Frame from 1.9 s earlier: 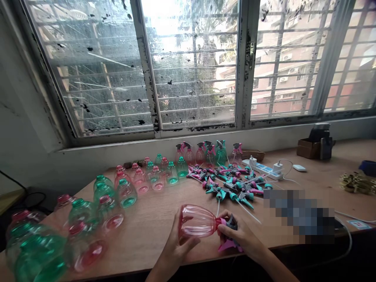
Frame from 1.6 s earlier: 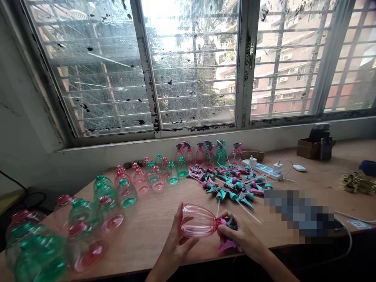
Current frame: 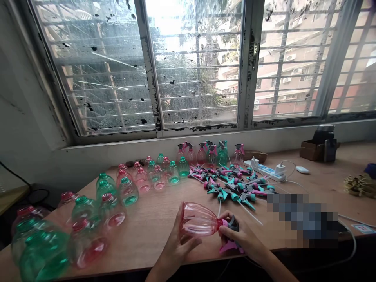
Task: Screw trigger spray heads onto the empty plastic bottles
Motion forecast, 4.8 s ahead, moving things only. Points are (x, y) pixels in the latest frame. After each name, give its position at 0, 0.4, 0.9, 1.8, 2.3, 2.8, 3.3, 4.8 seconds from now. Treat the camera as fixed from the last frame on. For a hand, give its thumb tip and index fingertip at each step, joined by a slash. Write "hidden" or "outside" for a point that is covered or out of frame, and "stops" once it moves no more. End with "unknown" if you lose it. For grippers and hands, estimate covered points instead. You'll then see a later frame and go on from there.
left hand: (198, 237)/(182, 204) (196, 236)/(183, 204) (195, 236)/(185, 205) (193, 231)/(183, 205) (198, 236)/(184, 202) (196, 233)/(187, 204) (197, 235)/(184, 203) (197, 232)/(188, 205)

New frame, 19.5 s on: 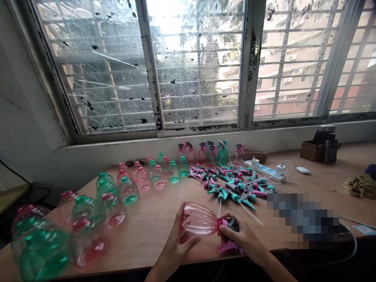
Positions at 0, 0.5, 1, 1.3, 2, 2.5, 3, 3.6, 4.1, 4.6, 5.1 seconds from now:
left hand: (196, 237)/(183, 204) (195, 232)/(185, 205) (196, 236)/(184, 205) (197, 235)/(186, 204) (194, 230)/(188, 208) (194, 230)/(190, 208) (196, 234)/(184, 205) (196, 234)/(185, 205) (194, 230)/(187, 207) (195, 230)/(186, 205) (195, 234)/(184, 205)

